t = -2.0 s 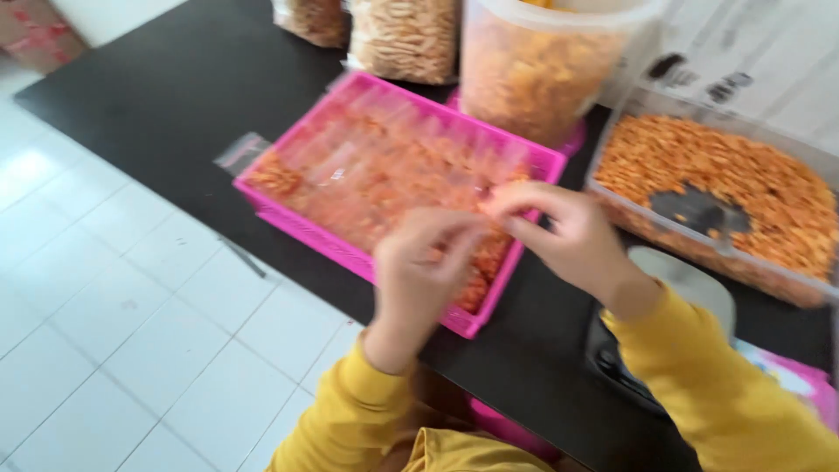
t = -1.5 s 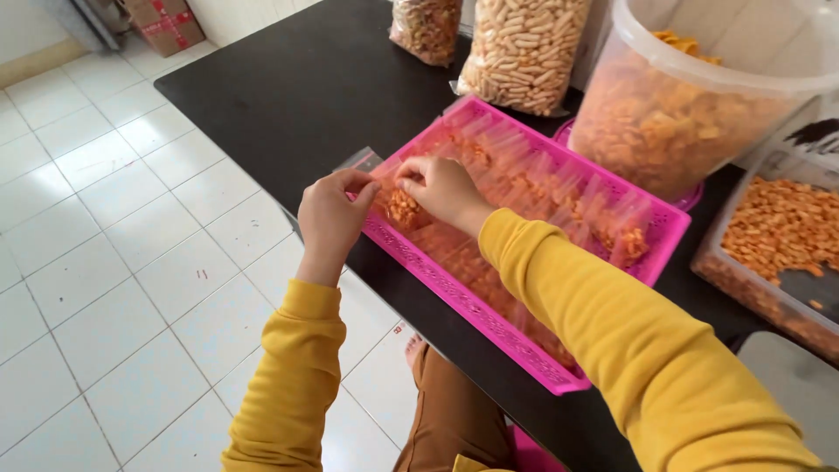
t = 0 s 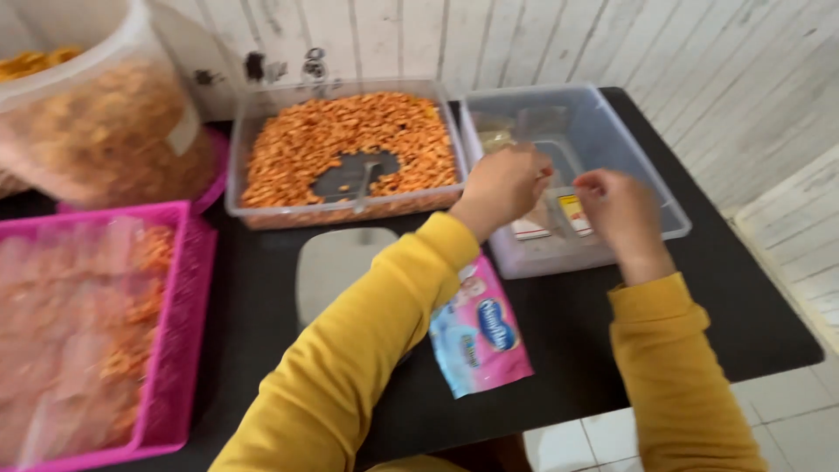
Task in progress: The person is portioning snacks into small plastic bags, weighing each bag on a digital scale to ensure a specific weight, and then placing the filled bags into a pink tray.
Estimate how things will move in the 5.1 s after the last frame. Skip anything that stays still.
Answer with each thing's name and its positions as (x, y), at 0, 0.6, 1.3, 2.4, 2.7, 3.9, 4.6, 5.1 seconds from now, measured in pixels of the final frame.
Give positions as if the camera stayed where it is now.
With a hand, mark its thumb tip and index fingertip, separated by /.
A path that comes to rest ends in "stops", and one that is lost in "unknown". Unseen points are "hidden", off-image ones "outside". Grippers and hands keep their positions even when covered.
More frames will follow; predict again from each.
small clear zip bag: hidden hidden hidden (565, 175) (533, 187) (320, 132) (329, 143) (300, 129)
left hand: (546, 183)/(544, 178) (518, 211)/(519, 199) (532, 206)/(533, 201) (555, 146)/(554, 154) (525, 171)/(520, 125) (329, 144)/(311, 141) (357, 161)/(327, 103) (327, 130)/(303, 103)
right hand: (580, 194)/(580, 186) (574, 202)/(567, 197) (583, 201)/(569, 198) (577, 170)/(582, 163) (549, 170)/(538, 164) (327, 128)/(326, 119) (343, 135)/(324, 128) (385, 158)/(360, 154)

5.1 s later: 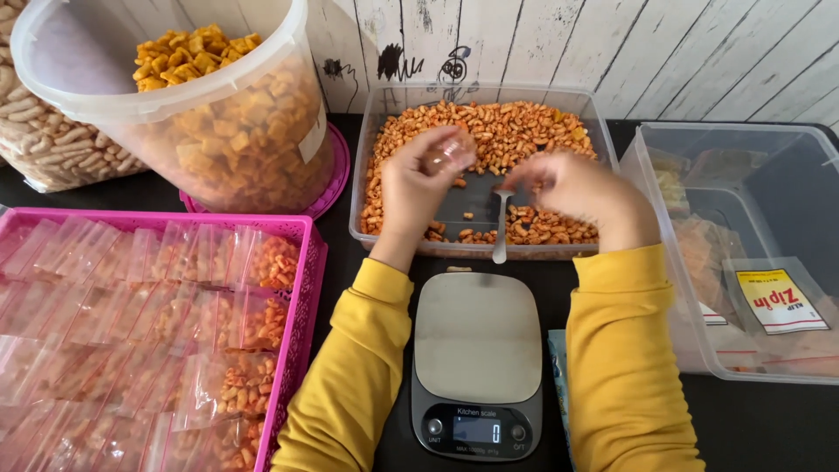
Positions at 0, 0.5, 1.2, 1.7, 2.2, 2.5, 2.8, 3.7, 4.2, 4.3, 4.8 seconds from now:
small clear zip bag: (446, 156) (409, 143) (374, 140) (382, 141) (418, 152) (424, 157) (437, 159) (466, 158) (457, 164) (448, 168) (423, 163)
metal spoon: (501, 226) (486, 236) (480, 132) (492, 162) (509, 170) (541, 140) (535, 129) (525, 123) (504, 134) (515, 125) (499, 168)
left hand: (475, 161)/(457, 127) (434, 144)/(409, 118) (399, 133)/(373, 116) (412, 138)/(385, 117) (442, 158)/(423, 128) (443, 167)/(428, 135) (456, 174)/(440, 140) (505, 211)/(456, 115) (488, 183)/(461, 130) (479, 178)/(456, 135) (461, 177)/(421, 119)
right hand: (539, 205)/(507, 194) (494, 242)/(482, 235) (483, 144)/(473, 127) (504, 147)/(494, 153) (520, 154)/(506, 166) (566, 117)/(545, 130) (572, 99)/(547, 112) (539, 110)/(523, 118) (507, 118)/(492, 129) (536, 108)/(519, 113) (508, 155)/(506, 157)

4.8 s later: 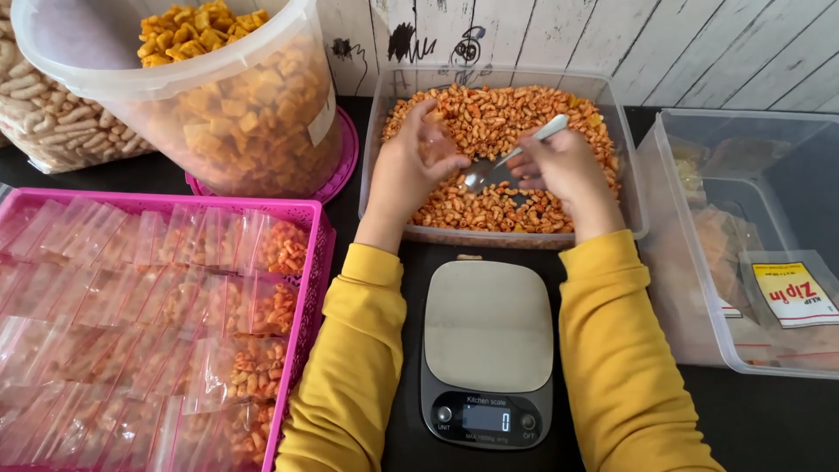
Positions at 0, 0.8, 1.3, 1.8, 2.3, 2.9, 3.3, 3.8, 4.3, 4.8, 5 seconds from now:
small clear zip bag: (437, 147) (452, 150) (449, 147) (446, 149) (455, 153) (452, 131) (488, 204) (504, 318) (491, 344) stops
metal spoon: (514, 153) (545, 110) (575, 120) (537, 156) (552, 111) (543, 106) (526, 216) (517, 212) stops
left hand: (476, 162)/(435, 101) (481, 179)/(460, 134) (481, 168)/(459, 129) (487, 169)/(457, 123) (490, 180)/(461, 127) (465, 139)/(450, 86) (489, 159)/(507, 142) (519, 284)/(516, 269) (465, 301)/(446, 275) (443, 288)/(431, 267) (447, 288)/(434, 267)
right hand: (524, 140)/(522, 142) (572, 88)/(564, 93) (606, 104)/(597, 109) (555, 137)/(550, 143) (586, 86)/(582, 93) (583, 100)/(573, 99) (515, 230)/(520, 210) (538, 280)/(526, 270) (536, 307)/(538, 279) (551, 303)/(558, 276) (549, 303)/(554, 276)

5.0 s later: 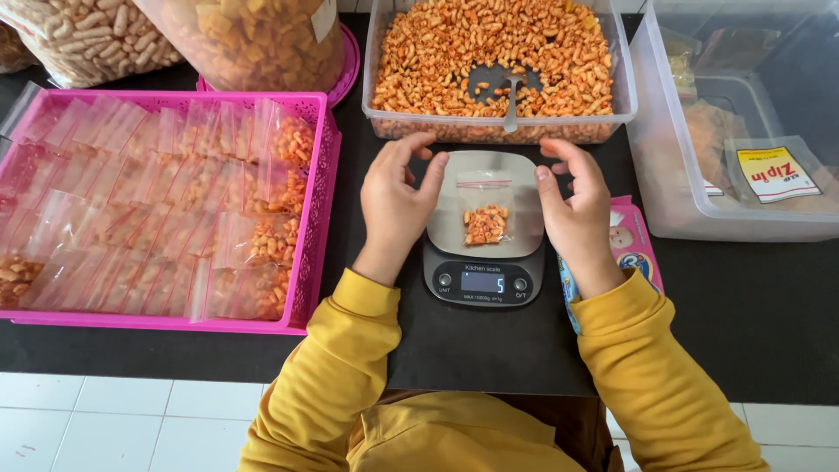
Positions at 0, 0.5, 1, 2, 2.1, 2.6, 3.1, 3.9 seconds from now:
small clear zip bag: (486, 214) (486, 216) (449, 218) (0, 287) outside (5, 270) (5, 270) hidden
Zip In pack of empty bags: (775, 173) (775, 173) (775, 173) (775, 173) (775, 173) (775, 173) (775, 173) (758, 159)
left hand: (444, 156)/(432, 135) (475, 184)/(473, 175) (458, 219)/(452, 204) outside outside outside (557, 148)/(533, 107) (675, 158)/(687, 139)
right hand: (539, 170)/(543, 142) (521, 180)/(522, 152) (471, 201)/(467, 196) (5, 267)/outside outside (27, 265)/(8, 250) (546, 150)/(552, 135) (783, 138)/(764, 140)

